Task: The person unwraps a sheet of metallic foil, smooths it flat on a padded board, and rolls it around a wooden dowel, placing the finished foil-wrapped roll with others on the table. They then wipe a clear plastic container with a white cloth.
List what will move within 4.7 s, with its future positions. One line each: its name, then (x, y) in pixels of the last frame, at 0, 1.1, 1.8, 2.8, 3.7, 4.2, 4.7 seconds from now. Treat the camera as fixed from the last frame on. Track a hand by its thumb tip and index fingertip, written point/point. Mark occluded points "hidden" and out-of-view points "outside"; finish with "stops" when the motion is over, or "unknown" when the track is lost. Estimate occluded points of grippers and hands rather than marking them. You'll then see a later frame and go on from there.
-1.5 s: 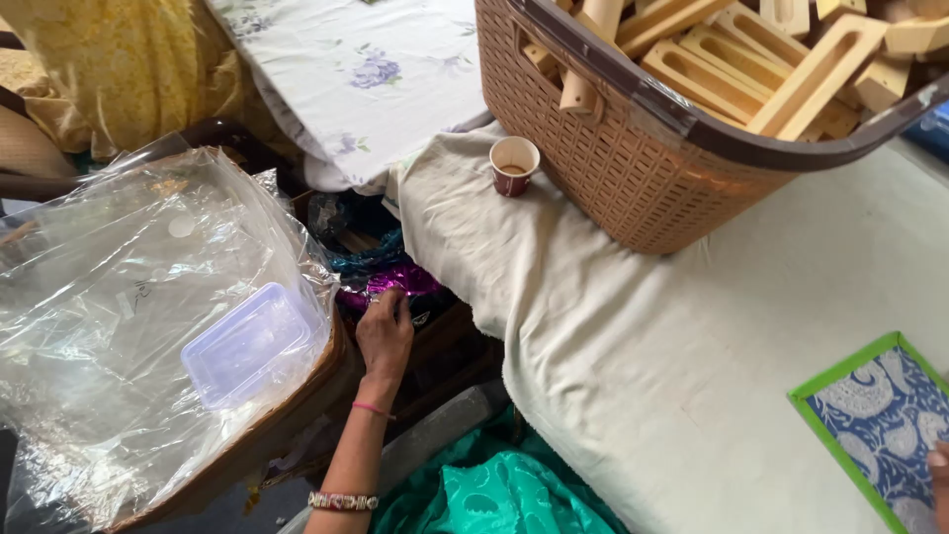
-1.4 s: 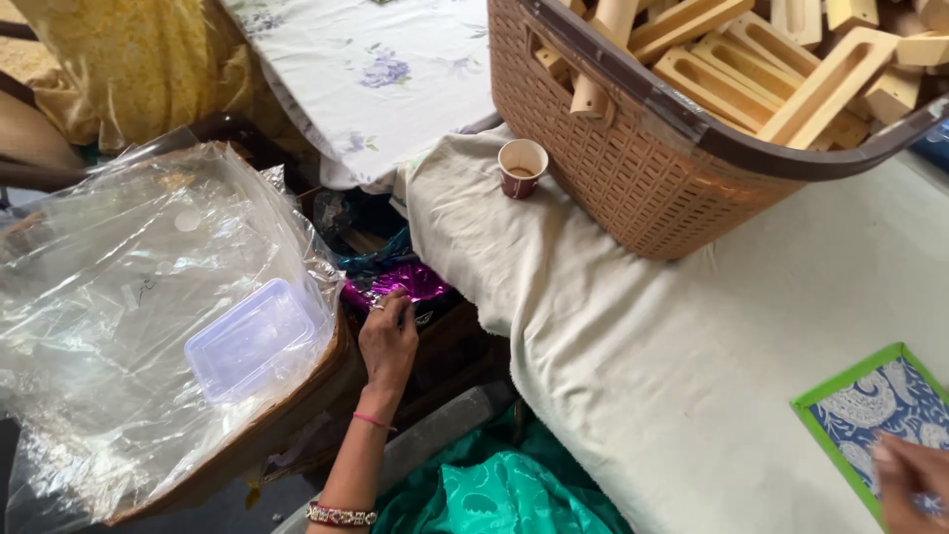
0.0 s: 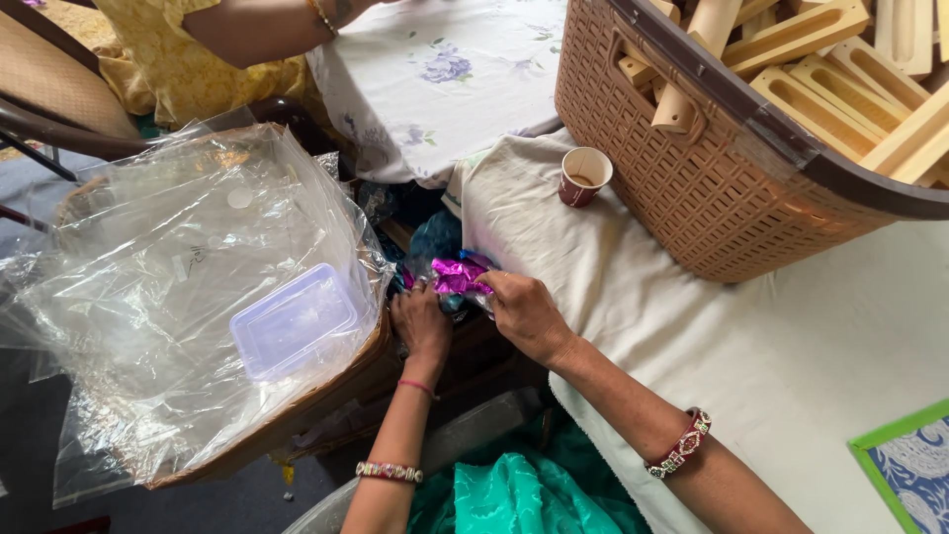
magenta and silver foil sheet: (460, 279) (516, 235) (544, 263) (753, 533) (761, 525) (732, 497) (704, 470)
blue and silver foil sheet: (442, 249) (457, 265) hidden (427, 268) (406, 250) (405, 251) (405, 239)
left hand: (438, 302)/(436, 282) (435, 273)/(387, 254) (447, 277)/(441, 269) (448, 317)/(407, 308) (422, 265)/(405, 269) (427, 278)/(384, 258) (462, 287)/(462, 282)
right hand: (484, 290)/(480, 286) (638, 231)/(627, 229) (684, 251)/(677, 245) outside/(930, 518) (938, 522)/(919, 508) unknown

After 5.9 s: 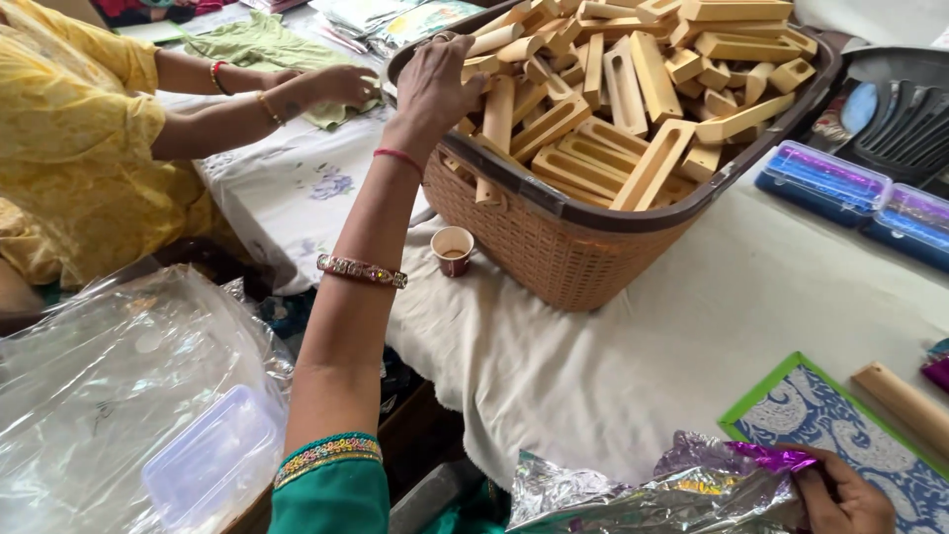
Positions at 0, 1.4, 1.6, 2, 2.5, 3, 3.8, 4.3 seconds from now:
magenta and silver foil sheet: (660, 490) hidden (684, 505) (673, 518) outside (764, 504) (784, 500) (768, 501)
slotted wooden block: (474, 67) (332, 353) (329, 360) (334, 355) (334, 355) hidden hidden hidden
left hand: (487, 75)/(471, 31) (344, 366)/(334, 360) (349, 376)/(345, 365) (386, 380)/(380, 373) (848, 466)/(817, 403) (851, 453)/(836, 455) (759, 357)/(773, 361) (746, 350)/(755, 347)

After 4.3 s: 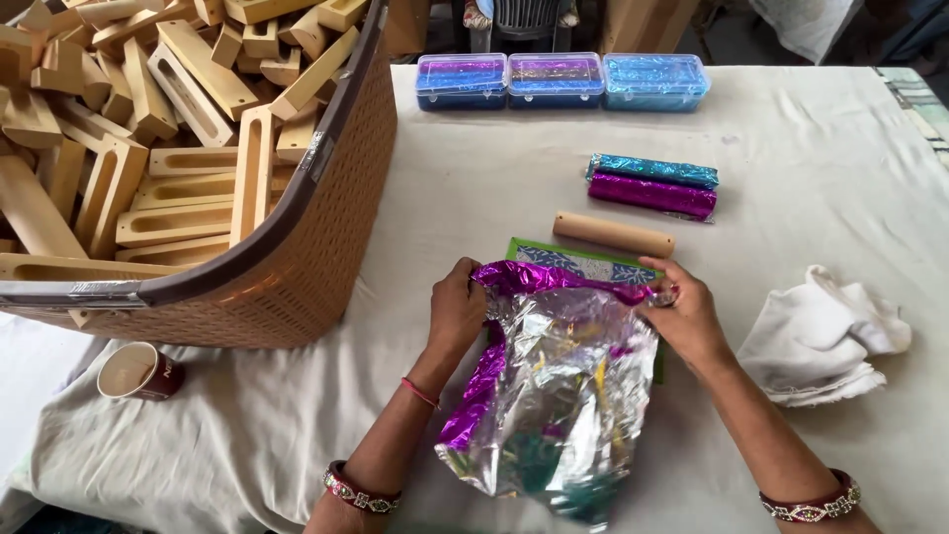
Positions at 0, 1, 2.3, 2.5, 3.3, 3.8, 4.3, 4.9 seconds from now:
magenta and silver foil sheet: (556, 383) (574, 408) (617, 402) (618, 409) (567, 405) (595, 409) (577, 399) (560, 378)
left hand: (474, 280)/(481, 272) (496, 299)/(496, 292) (575, 345)/(527, 326) (561, 352)/(533, 337) (505, 306)/(505, 300) (539, 337)/(549, 285) (517, 316)/(529, 297) (496, 297)/(499, 290)
right hand: (630, 303)/(640, 260) (585, 336)/(574, 289) (629, 299)/(624, 270) (627, 299)/(621, 275) (634, 307)/(618, 272) (639, 305)/(640, 274) (635, 296)/(639, 255) (662, 279)/(643, 273)

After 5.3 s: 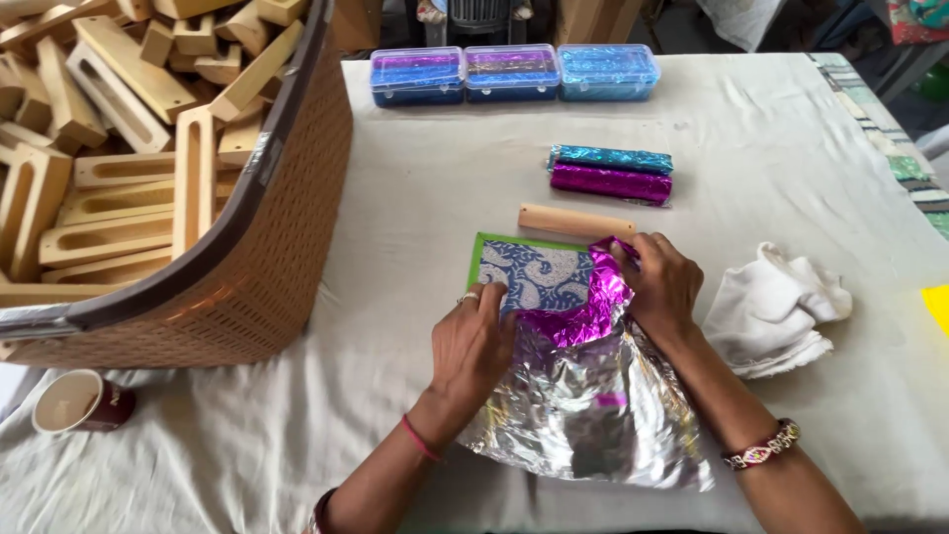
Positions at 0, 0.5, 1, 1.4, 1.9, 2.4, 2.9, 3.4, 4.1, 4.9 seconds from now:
magenta and silver foil sheet: (586, 378) (609, 364) (598, 349) (591, 338) (538, 327) (536, 339) (521, 323) (510, 318) (524, 313) (546, 298)
left hand: (507, 316)/(503, 294) (648, 416)/(654, 373) (615, 401)/(627, 368) (629, 406)/(640, 336) (564, 378)/(562, 327) (497, 348)/(508, 328) (453, 275)/(441, 278) (447, 273)/(419, 261) (439, 265)/(440, 263) (445, 261)/(452, 235)
right hand: (611, 245)/(628, 252) (611, 245)/(627, 250) (630, 232)/(638, 229) (642, 235)/(644, 232) (606, 375)/(584, 346) (537, 337)/(527, 283) (524, 344)/(522, 286) (549, 307)/(550, 265) (603, 261)/(599, 265) (617, 259)/(608, 238)

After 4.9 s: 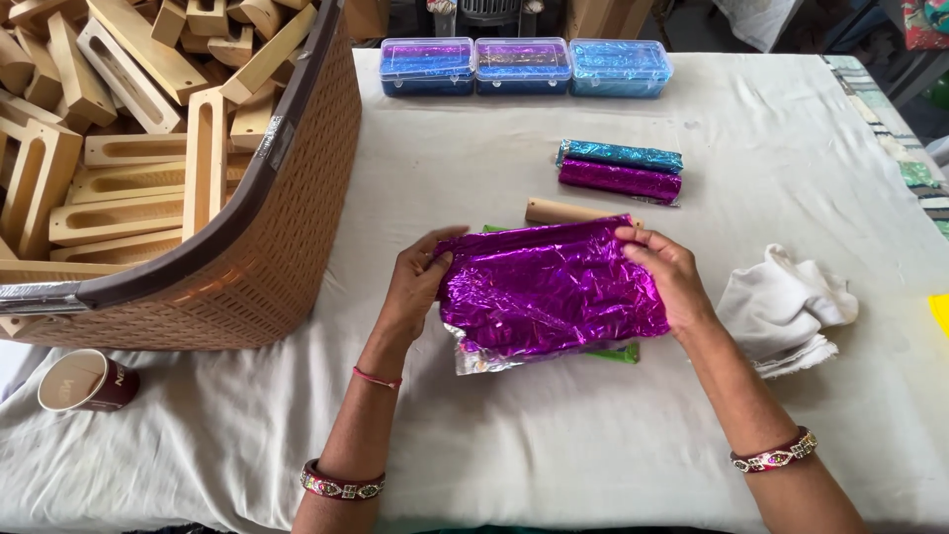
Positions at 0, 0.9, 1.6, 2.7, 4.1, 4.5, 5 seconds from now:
magenta and silver foil sheet: (552, 294) (554, 278) (459, 317) (585, 303) (556, 310) (581, 303) (569, 356)
left hand: (452, 253)/(460, 227) (477, 331)/(468, 235) (480, 301)/(478, 271) (491, 348)/(498, 258) (479, 343)/(481, 252) (478, 344)/(481, 254) (467, 346)/(504, 261)
right hand: (625, 257)/(616, 235) (636, 287)/(632, 240) (401, 530)/(366, 517) (561, 309)/(576, 260) (612, 313)/(649, 266) (523, 321)/(522, 281) (546, 287)/(539, 239)

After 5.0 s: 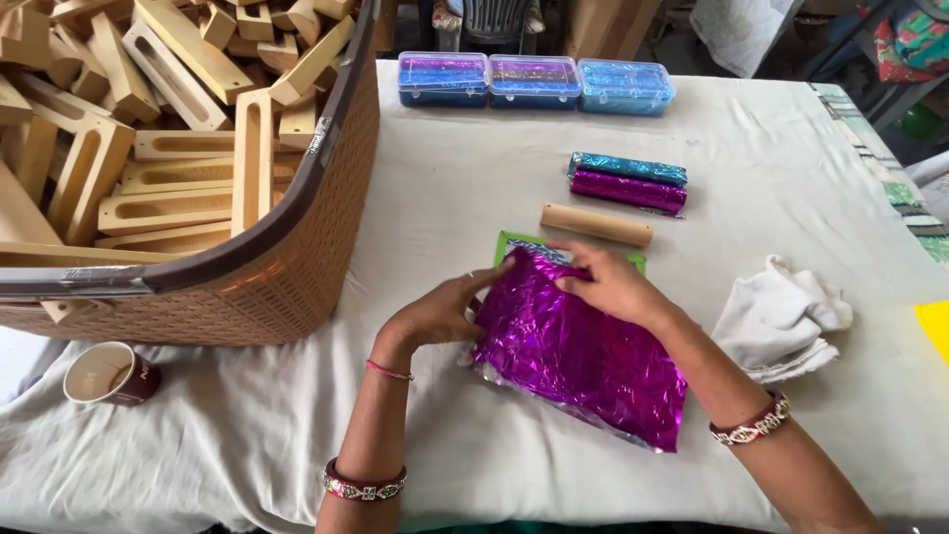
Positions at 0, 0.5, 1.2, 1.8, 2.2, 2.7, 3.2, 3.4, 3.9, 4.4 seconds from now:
magenta and silver foil sheet: (578, 349) (599, 345) (579, 340) (578, 339) (578, 336) (576, 337) (564, 330) (565, 330) (571, 328) (574, 332)
left hand: (481, 338)/(517, 258) (554, 296)/(556, 258) (568, 331)/(544, 288) (573, 351)/(543, 284) (536, 289)/(524, 279) (548, 268)/(538, 242) (563, 283)/(549, 250) (571, 297)/(558, 252) (573, 299)/(559, 251) (561, 295)/(554, 246)
right hand: (556, 284)/(550, 238) (589, 280)/(597, 242) (603, 294)/(601, 262) (538, 284)/(535, 260) (531, 290)/(529, 256) (537, 306)/(536, 266) (563, 427)/(539, 362) (597, 465)/(572, 408) (552, 459)/(521, 419) (554, 299)/(568, 257)

